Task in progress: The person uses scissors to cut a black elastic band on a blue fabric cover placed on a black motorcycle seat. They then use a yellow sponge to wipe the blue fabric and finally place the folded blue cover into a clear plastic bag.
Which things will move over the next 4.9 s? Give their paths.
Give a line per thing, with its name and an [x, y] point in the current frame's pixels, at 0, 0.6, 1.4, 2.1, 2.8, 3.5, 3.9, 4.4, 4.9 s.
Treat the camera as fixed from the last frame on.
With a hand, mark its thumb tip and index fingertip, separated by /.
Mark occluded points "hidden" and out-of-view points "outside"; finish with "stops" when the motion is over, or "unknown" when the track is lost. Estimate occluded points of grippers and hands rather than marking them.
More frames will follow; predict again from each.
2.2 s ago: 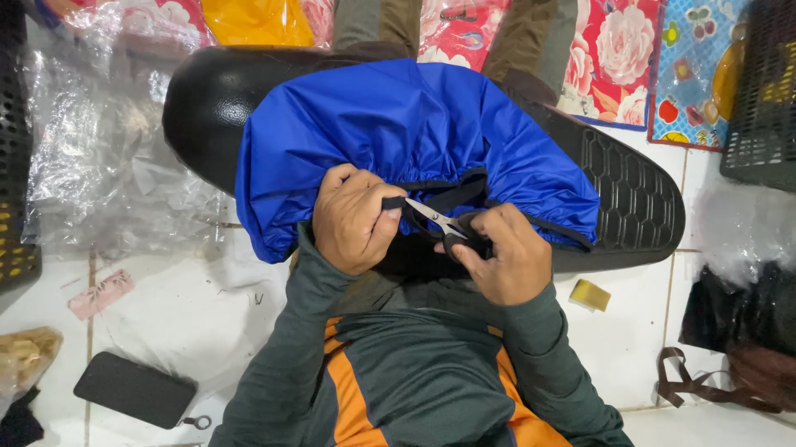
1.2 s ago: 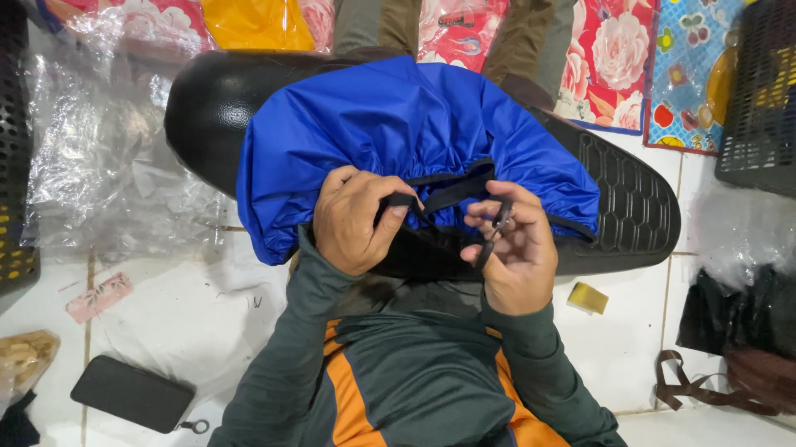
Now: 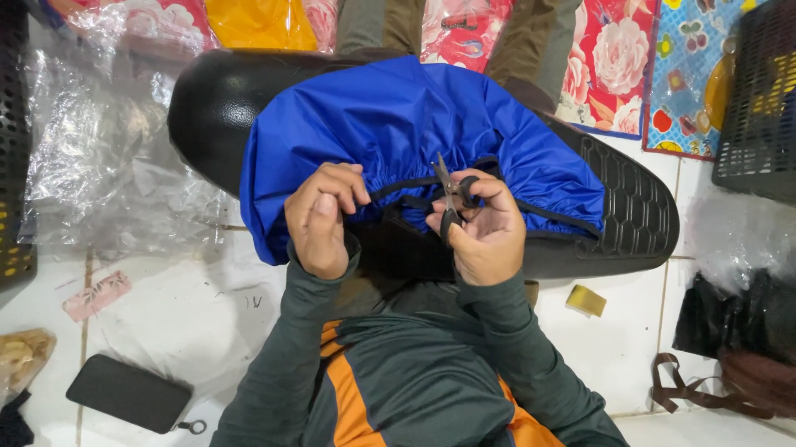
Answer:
black-handled scissors: [450, 194] [474, 210] [448, 234] [446, 234] [489, 224] [469, 229] [467, 234] stops
left hand: [328, 191]/[353, 212] [419, 212]/[416, 202] [419, 205]/[414, 205] [418, 204]/[413, 206] [414, 205]/[413, 195] [413, 204]/[413, 207] [414, 205]/[417, 211] stops
right hand: [434, 216]/[472, 194] [450, 232]/[487, 212] [450, 261]/[475, 241] [445, 257]/[469, 252] [469, 251]/[514, 232] [480, 252]/[495, 224] [482, 254]/[495, 231] [482, 258]/[494, 235] [483, 260]/[495, 238]

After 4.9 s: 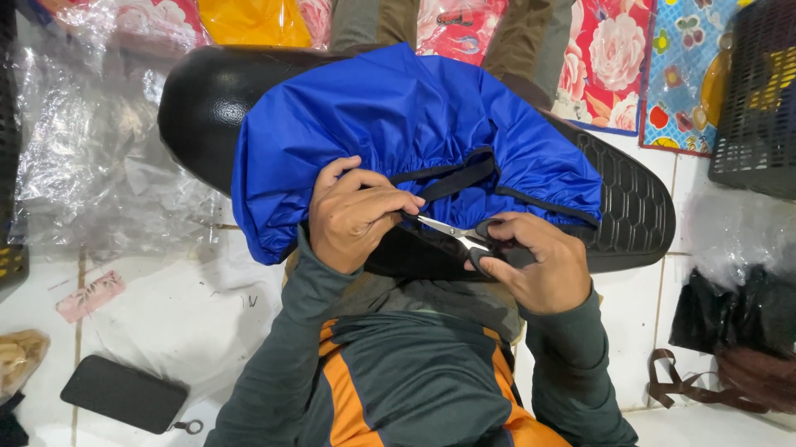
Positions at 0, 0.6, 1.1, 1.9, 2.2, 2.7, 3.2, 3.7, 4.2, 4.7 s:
black-handled scissors: [463, 235] [481, 228] [472, 227] [455, 225] [453, 224] [452, 221] [450, 223] [447, 224] stops
blue fabric seat cover with black elastic: [403, 132] [403, 132] [404, 132] [401, 141] [398, 143] [396, 144] stops
left hand: [409, 202]/[414, 208] [411, 204]/[412, 202] [415, 204]/[409, 194] [416, 209]/[413, 197] [413, 209]/[412, 200] [410, 214]/[411, 202] [408, 216]/[409, 204] stops
right hand: [479, 257]/[491, 234] [486, 253]/[507, 239] [460, 256]/[505, 229] [459, 247]/[488, 220] [463, 244]/[486, 217] [463, 236]/[483, 214] [461, 235]/[479, 213] [458, 237]/[476, 216] [458, 240]/[478, 220] [455, 242]/[477, 223]

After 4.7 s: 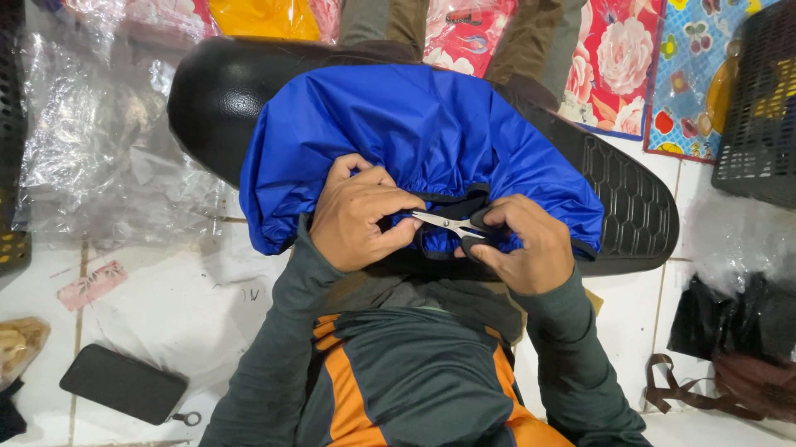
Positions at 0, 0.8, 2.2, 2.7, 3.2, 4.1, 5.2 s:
black-handled scissors: [455, 226] [452, 227] [449, 232] [566, 252] [586, 357] hidden hidden
blue fabric seat cover with black elastic: [409, 147] [410, 147] [408, 148] [412, 145] [417, 146] [424, 156] [440, 164]
left hand: [418, 218]/[417, 210] [417, 217]/[417, 211] [414, 220]/[416, 214] [422, 219]/[425, 207] [409, 217]/[413, 202] [424, 227]/[395, 241] [491, 204]/[504, 176]
right hand: [464, 242]/[487, 223] [461, 243]/[486, 225] [464, 250]/[482, 233] [540, 270]/[572, 247] [582, 391]/[584, 365] [546, 324]/[544, 331] [544, 319]/[547, 321]

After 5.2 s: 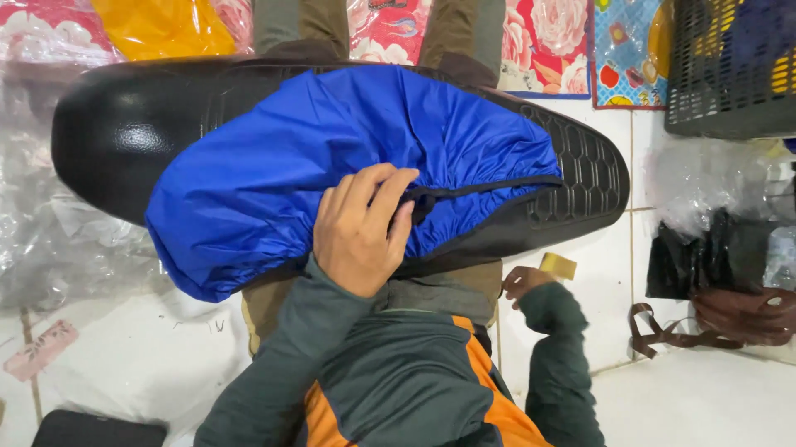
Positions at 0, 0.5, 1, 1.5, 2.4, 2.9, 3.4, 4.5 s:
black-handled scissors: hidden hidden hidden [550, 303] [496, 232] [479, 227] [469, 232] [467, 225]
left hand: [410, 197]/[414, 167] [426, 182]/[410, 189] [420, 187]/[410, 186] [415, 191]/[416, 181] [427, 201]/[430, 187] [432, 211]/[433, 199] [427, 206]/[427, 196] [423, 208]/[424, 198]
right hand: [506, 289]/[509, 290] [498, 287]/[502, 281] [500, 276]/[501, 275] [567, 317]/[563, 306] [461, 269]/[508, 232] [460, 252]/[504, 233] [456, 258]/[496, 237] [464, 238]/[496, 227]

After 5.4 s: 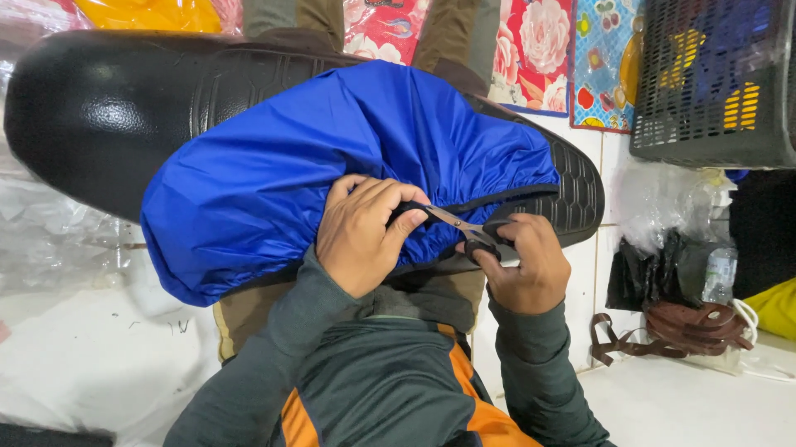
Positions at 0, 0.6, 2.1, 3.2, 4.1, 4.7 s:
right hand: [472, 236]/[501, 235] [470, 246]/[505, 238] [468, 251]/[501, 233] [473, 252]/[507, 233] [463, 252]/[503, 233] [472, 255]/[507, 235]

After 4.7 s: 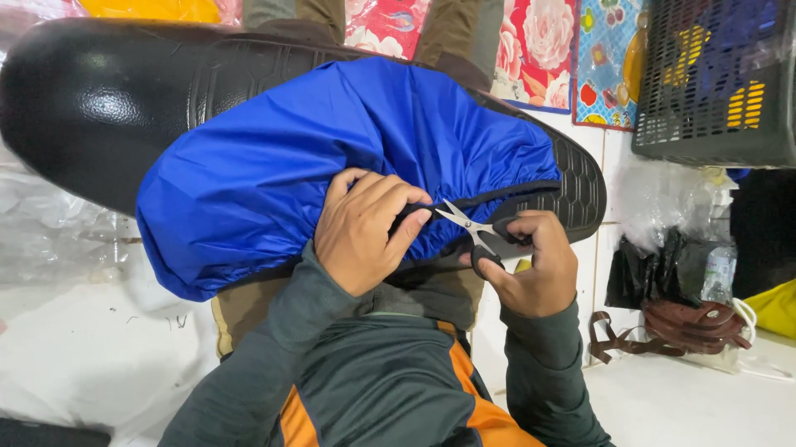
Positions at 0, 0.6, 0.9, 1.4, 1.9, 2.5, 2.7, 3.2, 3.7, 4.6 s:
left hand: [429, 213]/[426, 202] [432, 220]/[429, 213] [432, 220]/[428, 210] [431, 217]/[427, 208] [433, 218]/[424, 210] stops
right hand: [472, 253]/[507, 233] [463, 248]/[497, 229] [471, 248]/[509, 230] [475, 255]/[509, 236] [466, 257]/[504, 240] [470, 256]/[507, 240] [466, 258]/[506, 240] [476, 256]/[510, 237] [459, 262]/[494, 242] [479, 259]/[514, 239]

